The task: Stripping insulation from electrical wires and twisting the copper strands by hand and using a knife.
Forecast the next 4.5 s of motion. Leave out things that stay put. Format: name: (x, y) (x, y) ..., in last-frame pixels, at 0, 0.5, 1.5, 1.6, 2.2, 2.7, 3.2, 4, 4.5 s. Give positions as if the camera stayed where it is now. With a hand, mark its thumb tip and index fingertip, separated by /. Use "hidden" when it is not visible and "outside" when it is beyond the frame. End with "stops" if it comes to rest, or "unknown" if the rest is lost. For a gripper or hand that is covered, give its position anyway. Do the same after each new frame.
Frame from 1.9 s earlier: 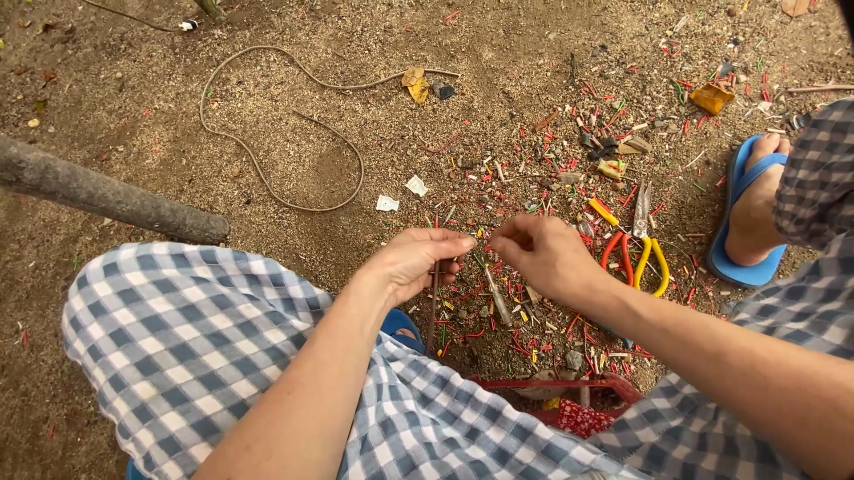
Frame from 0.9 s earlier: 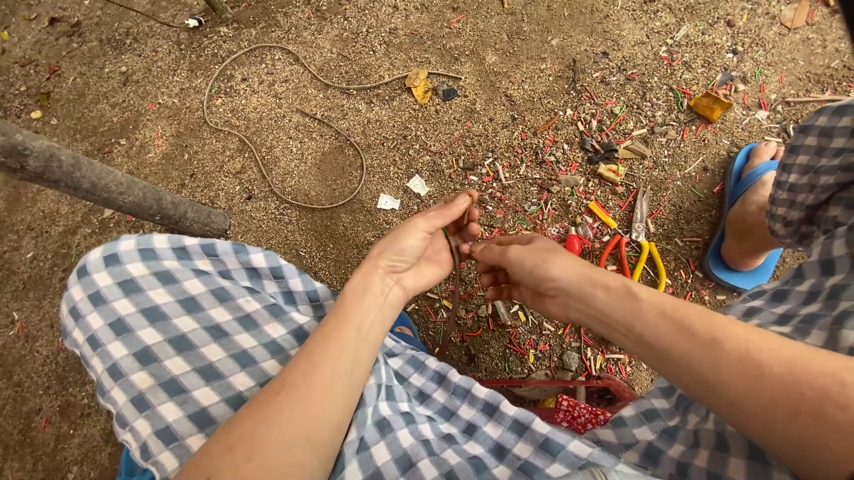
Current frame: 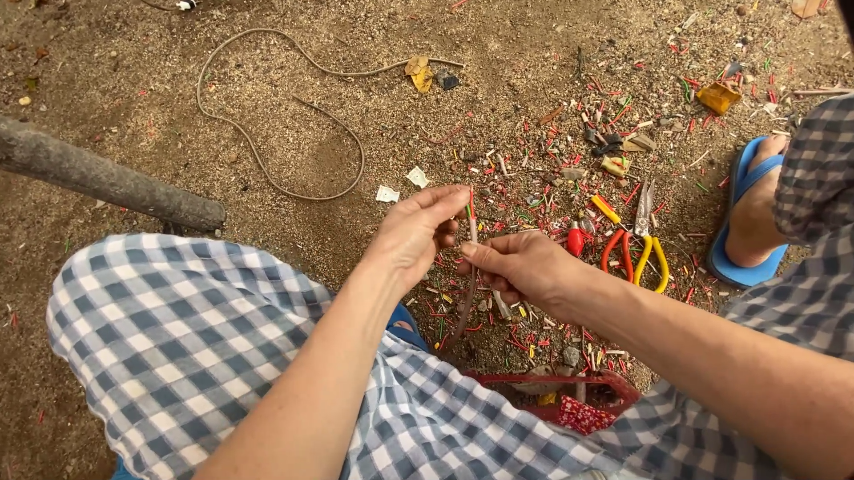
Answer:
short brown cable with red and green cores: (472, 269) (486, 278) (488, 284) (489, 284) (493, 288) (496, 290) (497, 290) (503, 294) (505, 293)
left hand: (466, 192)/(465, 192) (473, 202)/(473, 201) (457, 195)/(466, 190) (459, 195)/(466, 191) (431, 185)/(431, 193) (431, 206)/(445, 203) (446, 196)/(468, 189) (453, 197)/(453, 207) (457, 209)/(466, 206)
right hand: (468, 251)/(473, 275) (486, 211)/(480, 233) (484, 213)/(480, 225) (486, 213)/(482, 225) (480, 224)/(484, 235) (478, 223)/(484, 238) (479, 230)/(483, 241) (481, 237)/(491, 244) (483, 234)/(491, 243)

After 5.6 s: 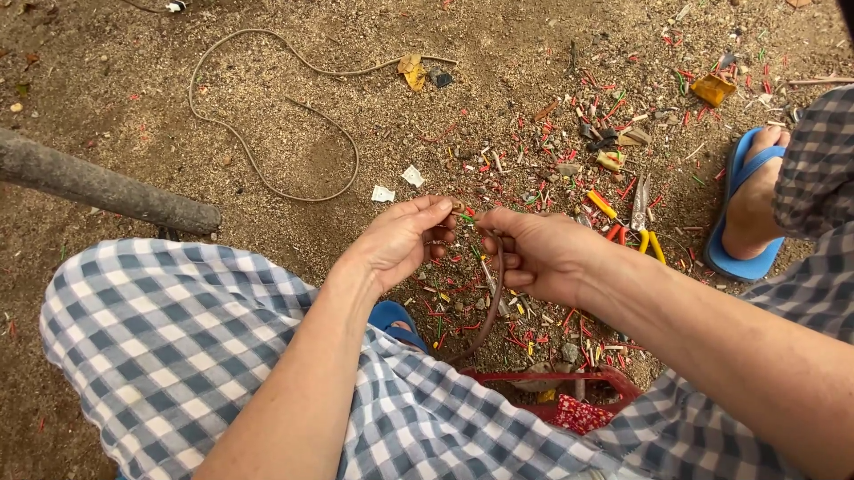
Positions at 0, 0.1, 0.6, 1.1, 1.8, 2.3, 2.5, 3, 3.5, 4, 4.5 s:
short brown cable with red and green cores: (499, 283) (499, 283) (499, 285) (505, 299) (511, 301) (514, 302) (514, 303) (482, 275) (461, 282) (437, 266) (439, 265)
left hand: (448, 203)/(458, 206) (448, 202)/(461, 205) (446, 202)/(462, 206) (447, 225)/(457, 236) (451, 229)/(457, 230) (454, 233)/(462, 234) (454, 234)/(461, 234) (447, 198)/(469, 211) (464, 216)/(464, 216) (431, 213)/(445, 218) (424, 213)/(433, 208)
right hand: (481, 221)/(487, 233) (480, 222)/(486, 234) (479, 226)/(484, 236) (474, 245)/(485, 252) (475, 243)/(479, 253) (476, 250)/(479, 257) (476, 250)/(479, 256) (489, 219)/(484, 219) (479, 233)/(477, 240) (568, 253)/(563, 248) (434, 209)/(403, 199)

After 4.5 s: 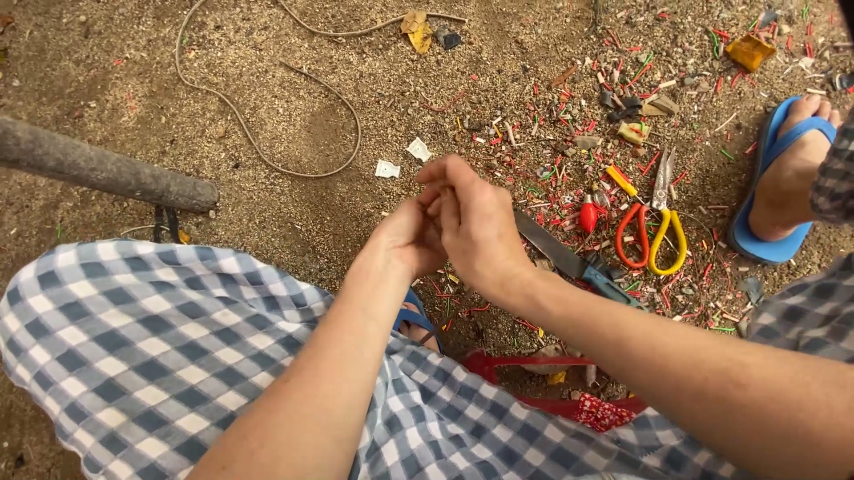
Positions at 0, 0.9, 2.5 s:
scissors with red and yellow handles: (655, 215) (655, 215) (596, 102)
left hand: (437, 194)/(447, 189) (453, 188)/(469, 192) (437, 192)/(466, 187)
right hand: (449, 192)/(416, 181) (594, 178)/(594, 166) (590, 135)/(592, 128)

